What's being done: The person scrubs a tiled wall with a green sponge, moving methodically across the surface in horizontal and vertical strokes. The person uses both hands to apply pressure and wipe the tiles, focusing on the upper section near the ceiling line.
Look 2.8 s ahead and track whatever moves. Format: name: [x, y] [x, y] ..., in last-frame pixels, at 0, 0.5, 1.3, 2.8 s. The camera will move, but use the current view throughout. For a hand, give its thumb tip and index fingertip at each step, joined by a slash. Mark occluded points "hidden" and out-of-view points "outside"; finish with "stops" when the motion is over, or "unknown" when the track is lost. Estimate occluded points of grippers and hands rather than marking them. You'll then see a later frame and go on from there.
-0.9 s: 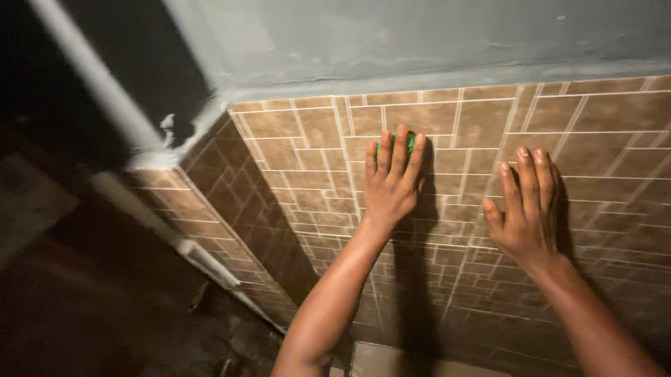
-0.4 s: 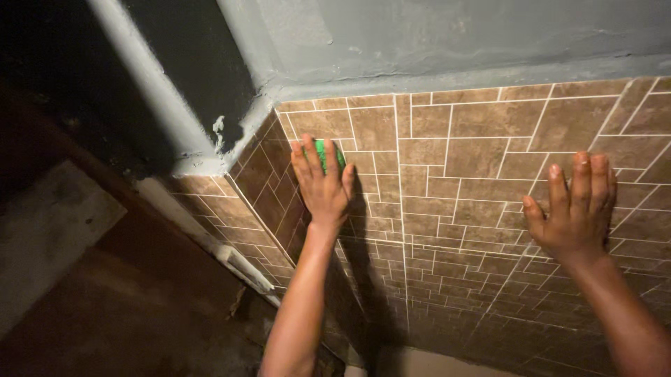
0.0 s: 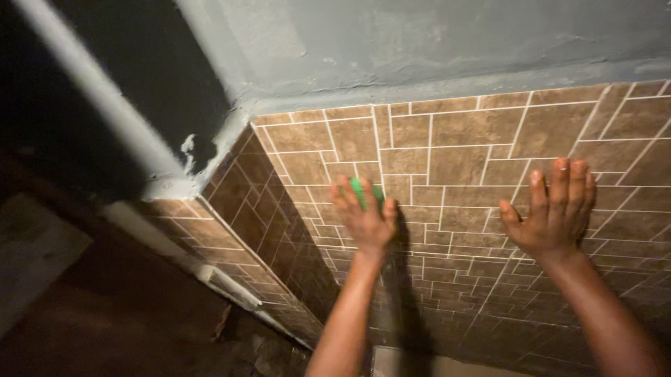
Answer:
green sponge: [365, 195] [535, 191] outside [438, 228]
left hand: [389, 198]/[362, 178] [579, 211]/[567, 179] outside [441, 246]/[453, 225]
right hand: [504, 203]/[537, 170] [604, 232]/[637, 202] outside [526, 277]/[536, 249]

